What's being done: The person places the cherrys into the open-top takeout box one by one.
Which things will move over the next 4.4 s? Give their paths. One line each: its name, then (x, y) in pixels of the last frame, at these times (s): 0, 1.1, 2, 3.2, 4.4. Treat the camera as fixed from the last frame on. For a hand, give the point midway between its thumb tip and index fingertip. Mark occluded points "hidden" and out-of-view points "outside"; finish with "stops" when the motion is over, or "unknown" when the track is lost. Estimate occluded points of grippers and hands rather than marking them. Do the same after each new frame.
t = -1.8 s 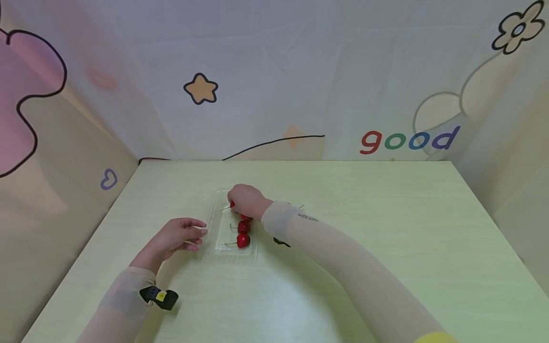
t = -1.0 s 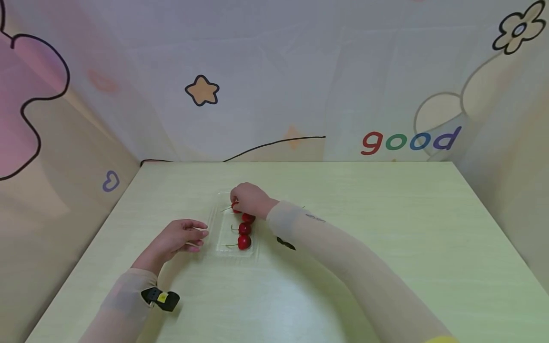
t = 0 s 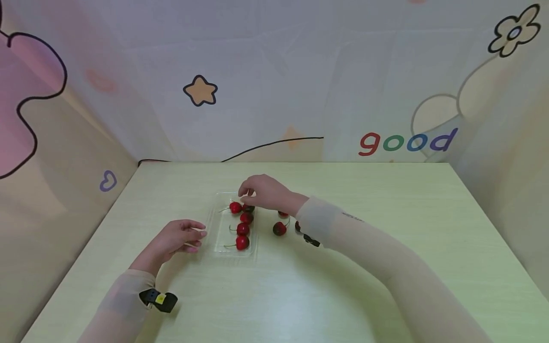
right hand: (247, 197) (284, 209) (303, 219) (305, 222) (301, 216)

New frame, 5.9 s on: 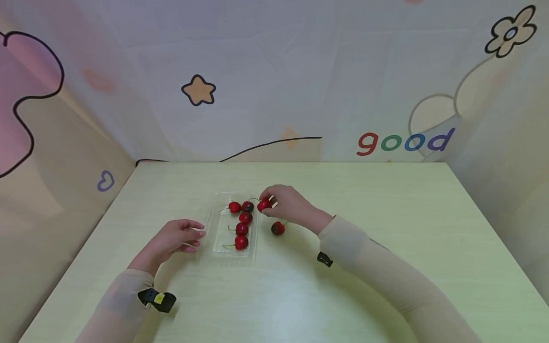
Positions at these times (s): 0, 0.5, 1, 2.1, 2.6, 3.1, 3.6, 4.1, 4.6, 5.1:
red cherry: (264, 206) (245, 208) (234, 211) (231, 213) stops
right hand: (265, 205) (247, 208) (237, 211) (233, 212) (233, 216) (233, 217) (232, 217) (232, 218) (234, 216) (234, 213)

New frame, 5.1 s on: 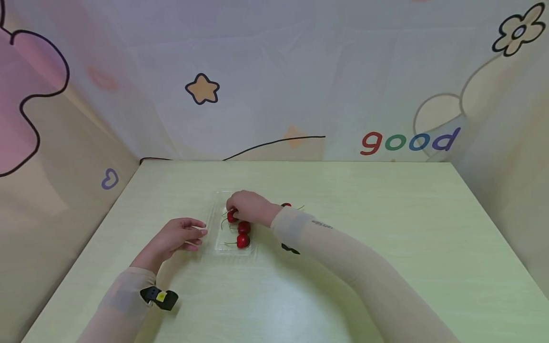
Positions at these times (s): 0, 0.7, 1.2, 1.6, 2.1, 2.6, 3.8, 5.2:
dark red cherry: hidden (281, 227) (281, 227) (281, 227) (281, 227) (281, 227) (282, 226) (275, 208)
right hand: (237, 212) (247, 201) (263, 198) (277, 201) (285, 212) (285, 219) (280, 227) (275, 208)

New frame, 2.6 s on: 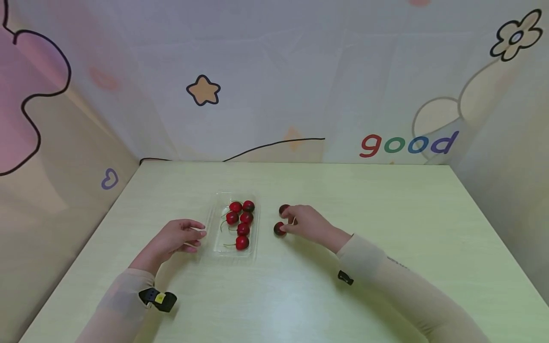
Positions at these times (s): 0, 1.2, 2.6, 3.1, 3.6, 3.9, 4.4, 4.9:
dark red cherry: (280, 229) (281, 227) (274, 209) (265, 206) (253, 208) (245, 214) (231, 221) (226, 225)
right hand: (284, 221) (279, 228) (275, 209) (266, 206) (255, 209) (248, 213) (235, 221) (230, 223)

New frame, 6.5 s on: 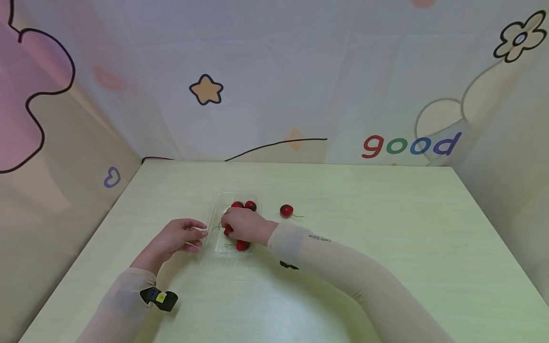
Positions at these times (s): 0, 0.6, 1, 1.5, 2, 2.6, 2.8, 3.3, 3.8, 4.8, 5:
right hand: (233, 228) (235, 228) (236, 228) (237, 226) (248, 214) (281, 202) (285, 204) (290, 205) stops

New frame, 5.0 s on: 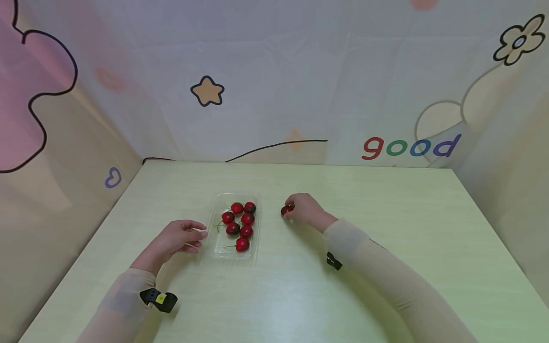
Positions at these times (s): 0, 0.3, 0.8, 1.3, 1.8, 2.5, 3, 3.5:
dark red cherry: (287, 209) (288, 210) (281, 207) (272, 209) (263, 213) (234, 230) (224, 239) (221, 245)
right hand: (288, 209) (288, 209) (282, 206) (274, 208) (264, 212) (237, 227) (228, 235) (226, 241)

